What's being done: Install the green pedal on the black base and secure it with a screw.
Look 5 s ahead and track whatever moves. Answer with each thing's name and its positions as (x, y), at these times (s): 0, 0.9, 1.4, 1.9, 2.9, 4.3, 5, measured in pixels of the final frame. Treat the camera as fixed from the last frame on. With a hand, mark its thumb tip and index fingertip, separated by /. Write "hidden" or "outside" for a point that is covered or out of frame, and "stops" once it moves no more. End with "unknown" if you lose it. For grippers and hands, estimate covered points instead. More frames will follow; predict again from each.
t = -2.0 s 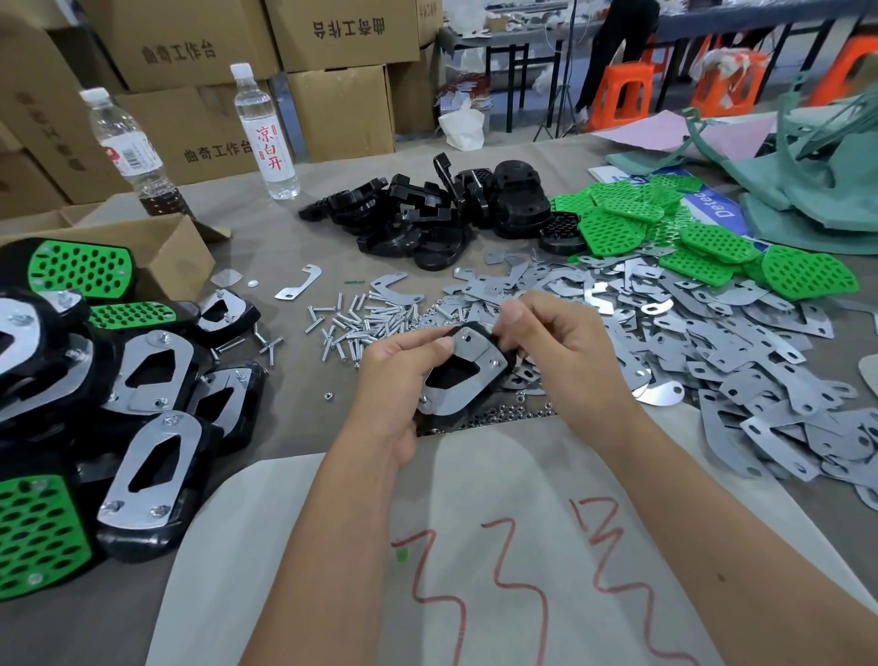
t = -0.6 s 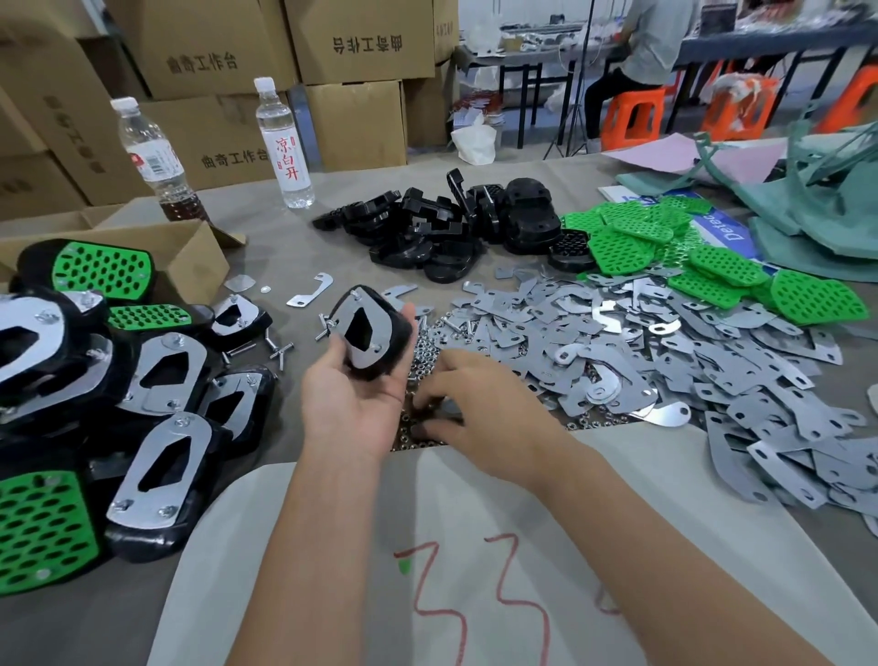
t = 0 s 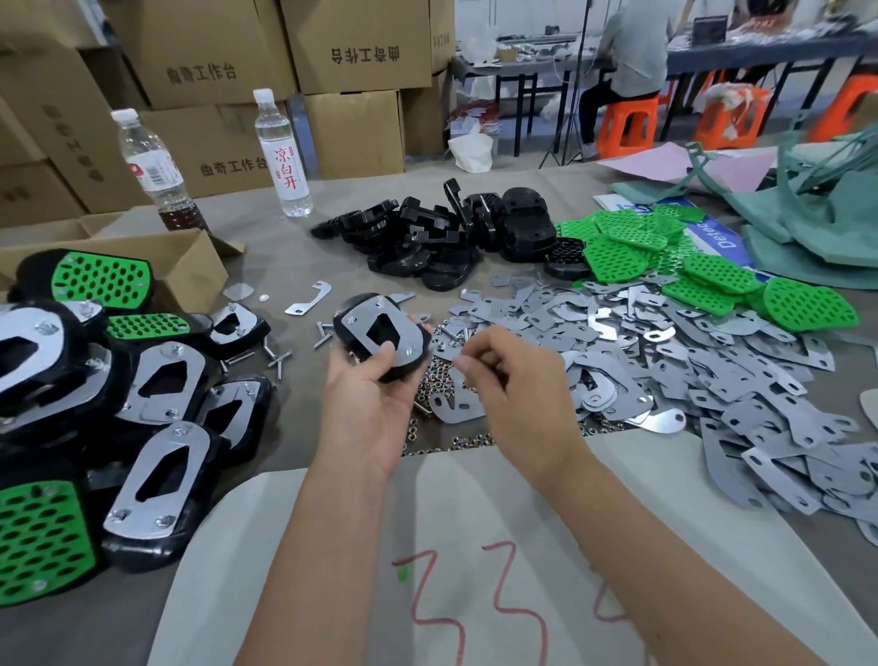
assembled pedal with metal plate and green tread: (381, 335) (428, 338) (430, 343) (437, 345) stops
left hand: (395, 350)/(384, 317) (434, 354)/(443, 331) (441, 356)/(449, 342) (443, 356)/(454, 347) (438, 350)/(454, 337) (441, 356)/(453, 343) (445, 357)/(459, 347)
right hand: (460, 359)/(464, 370) (455, 367)/(448, 358) (459, 368)/(453, 363) (460, 373)/(455, 365) (467, 363)/(461, 354) (460, 379)/(466, 372) (455, 381)/(474, 374)

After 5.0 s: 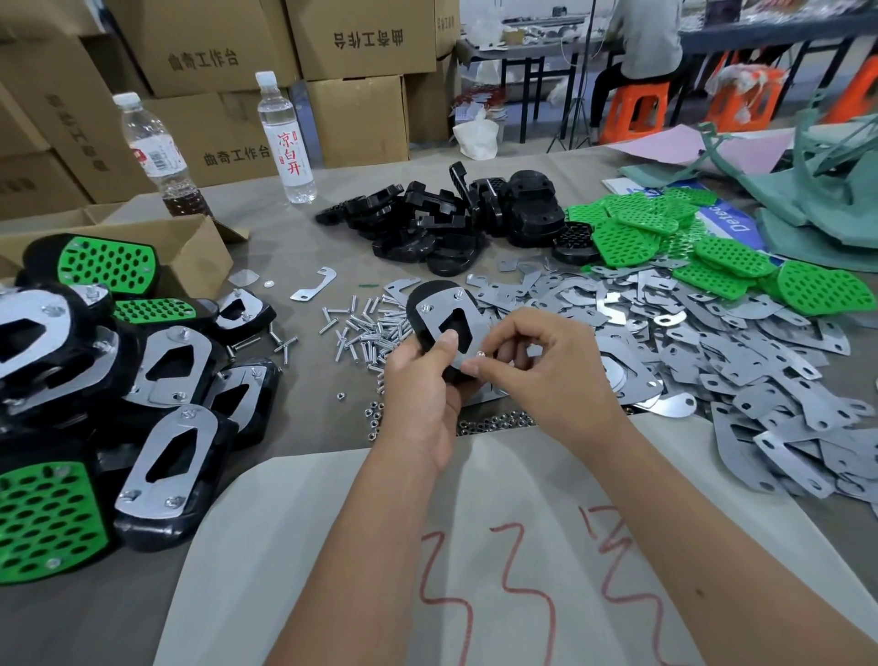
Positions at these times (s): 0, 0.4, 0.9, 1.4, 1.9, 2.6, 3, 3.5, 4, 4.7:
assembled pedal with metal plate and green tread: (447, 327) (429, 332) (431, 330) (420, 331) (431, 328) (448, 327) (460, 328) (463, 317) (446, 327) (479, 337)
small steel nut: (465, 361) (455, 346) (459, 349) (452, 339) hidden hidden hidden hidden hidden hidden
left hand: (452, 342)/(467, 331) (431, 336)/(445, 326) (433, 336)/(446, 323) (426, 337)/(438, 324) (455, 335)/(452, 323) (465, 315)/(447, 335) (456, 296)/(460, 335) (490, 320)/(465, 315) (460, 297)/(442, 321) (470, 345)/(436, 349)
right hand: (462, 365)/(482, 357) (472, 350)/(482, 374) (493, 320)/(468, 343) (501, 315)/(519, 387) (473, 348)/(484, 354) (492, 333)/(510, 357) (487, 327)/(504, 358) (501, 323)/(514, 360) (467, 346)/(474, 332) (491, 334)/(493, 342)

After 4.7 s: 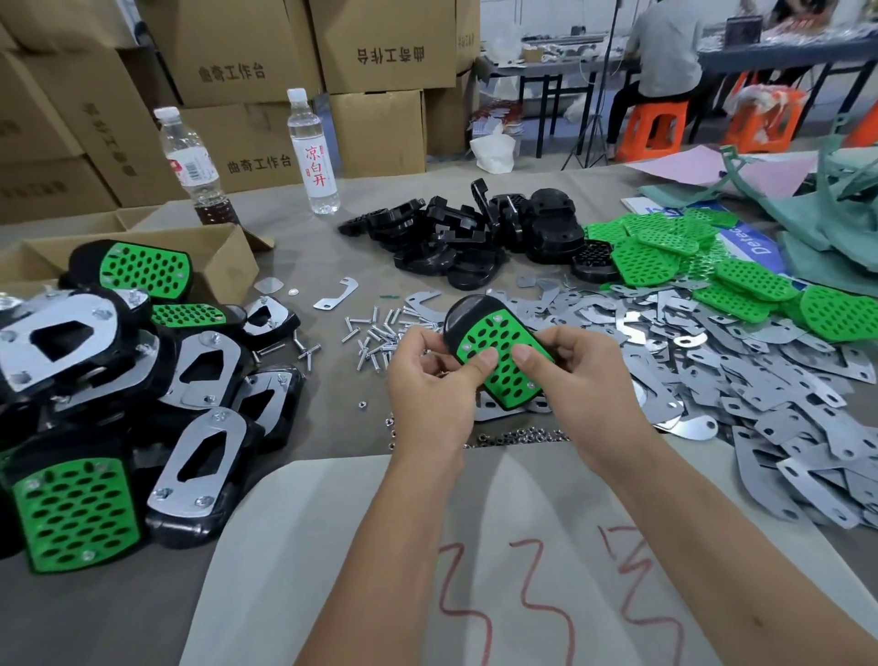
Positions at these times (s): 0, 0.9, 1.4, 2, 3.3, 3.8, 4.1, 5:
assembled pedal with metal plate and green tread: (498, 352) (72, 292) (95, 285) stops
black plastic pedal base: (475, 268) (475, 268) (476, 268) (524, 279) (486, 359) (466, 363) (469, 356) (486, 357)
green perforated pedal plate: hidden hidden hidden hidden (538, 321) (525, 339) (535, 331) (512, 342)
left hand: (490, 359)/(457, 362) (101, 323)/(85, 279) (400, 309)/(409, 292) (529, 247)/(515, 283) (474, 359)/(477, 331) (456, 360)/(460, 333) (463, 358)/(458, 331) (462, 367)/(471, 323)
right hand: (511, 349)/(514, 358) (141, 286)/(97, 268) (444, 294)/(466, 263) (540, 226)/(547, 288) (547, 323)/(531, 302) (527, 343)/(540, 332) (537, 335)/(549, 325) (498, 347)/(545, 326)

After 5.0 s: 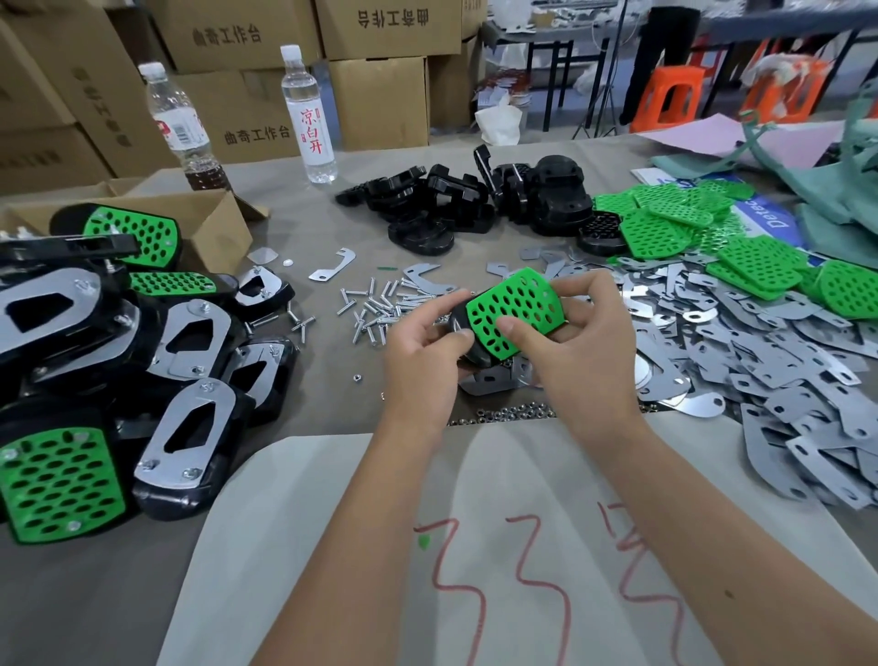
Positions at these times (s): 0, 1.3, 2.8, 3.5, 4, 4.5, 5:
green perforated pedal plate: (514, 313) (498, 328) (511, 328) (508, 327) (498, 332) stops
left hand: (461, 340)/(472, 294) (468, 327)/(464, 299) (461, 288)/(474, 325) (501, 335)/(487, 313) (491, 334)/(479, 314) (478, 322)/(471, 313) (486, 322)/(477, 314)
right hand: (500, 318)/(549, 296) (498, 326)/(531, 323) (509, 329)/(545, 326) (521, 311)/(498, 305) (521, 313)/(505, 308) (522, 316)/(501, 308) (527, 306)/(508, 303)

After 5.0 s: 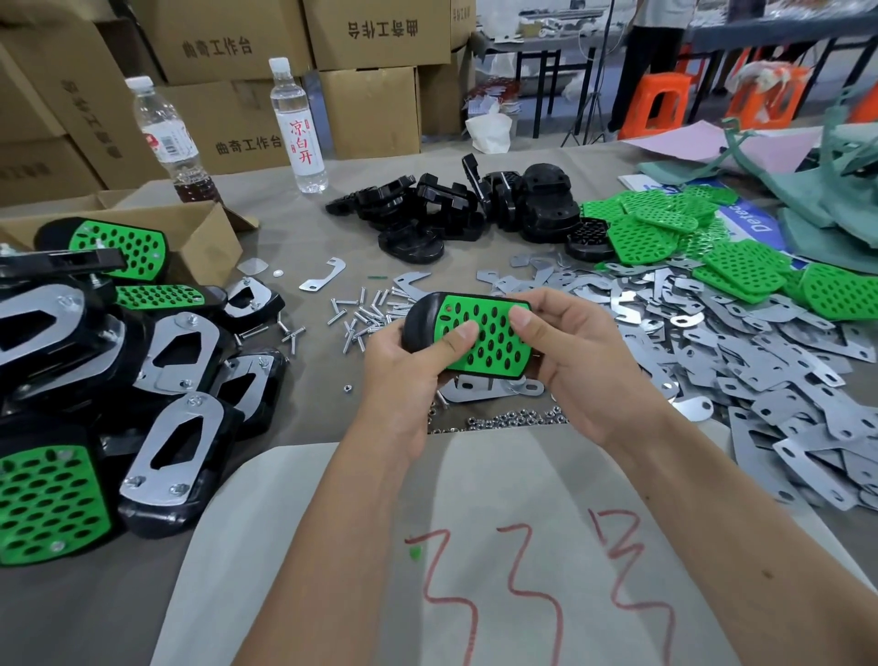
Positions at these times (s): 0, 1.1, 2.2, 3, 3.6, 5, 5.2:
black plastic pedal base: (466, 334) (327, 335) (439, 346) (454, 349) (460, 347) (480, 336) (521, 306)
green perforated pedal plate: (481, 336) (338, 340) (442, 360) (458, 363) (466, 360) (481, 351) (517, 315)
silver screw: hidden (429, 322) (507, 316) (493, 314) (487, 319) hidden hidden
left hand: (474, 331)/(466, 323) (327, 307)/(325, 307) (456, 332)/(450, 314) (473, 329)/(465, 317) (468, 330)/(469, 322) (483, 321)/(486, 303) (451, 305)/(448, 326)
right hand: (515, 314)/(497, 311) (427, 319)/(427, 315) (508, 313)/(500, 320) (487, 321)/(486, 314) (488, 325)/(489, 328) (503, 317)/(484, 311) (547, 295)/(536, 293)

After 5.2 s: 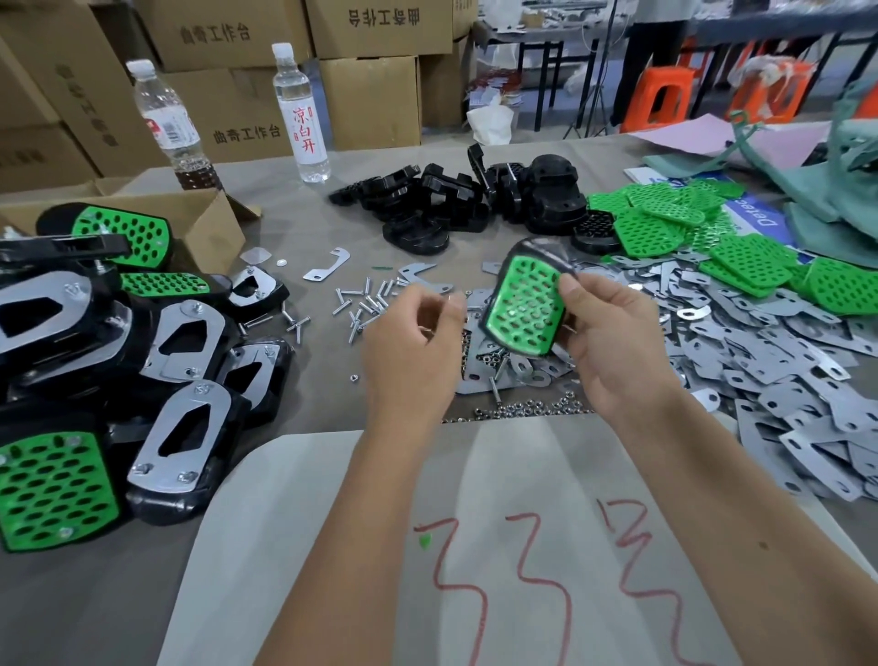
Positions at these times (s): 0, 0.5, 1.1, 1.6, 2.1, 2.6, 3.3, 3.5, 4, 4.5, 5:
black plastic pedal base: (530, 297) (540, 298) (499, 320) (495, 313) (507, 312) (492, 325) (560, 297) (558, 298) (538, 298) (534, 301) (529, 288)
green perforated pedal plate: (525, 306) (537, 312) (502, 335) (498, 329) (507, 327) (494, 339) (557, 308) (554, 309) (535, 309) (531, 313) (523, 300)
silver screw: hidden hidden (462, 307) (464, 297) (482, 296) (510, 285) (546, 271) (545, 273) (529, 271) (522, 275) (522, 259)
left hand: (460, 295)/(456, 316) (474, 346)/(473, 355) (461, 307)/(470, 321) (457, 289)/(458, 309) (487, 308)/(461, 278) (479, 309)/(473, 296) (508, 359)/(493, 357) (474, 338)/(473, 340) (506, 333)/(503, 329) (517, 350)/(515, 349) (511, 320)/(477, 324)
right hand: (556, 286)/(545, 284) (573, 271)/(565, 270) (516, 297)/(514, 281) (511, 291)/(508, 275) (531, 285)/(523, 277) (512, 294)/(504, 285) (580, 277)/(590, 273) (575, 279)/(586, 276) (558, 278)/(569, 276) (555, 284)/(570, 281) (551, 275)/(565, 273)

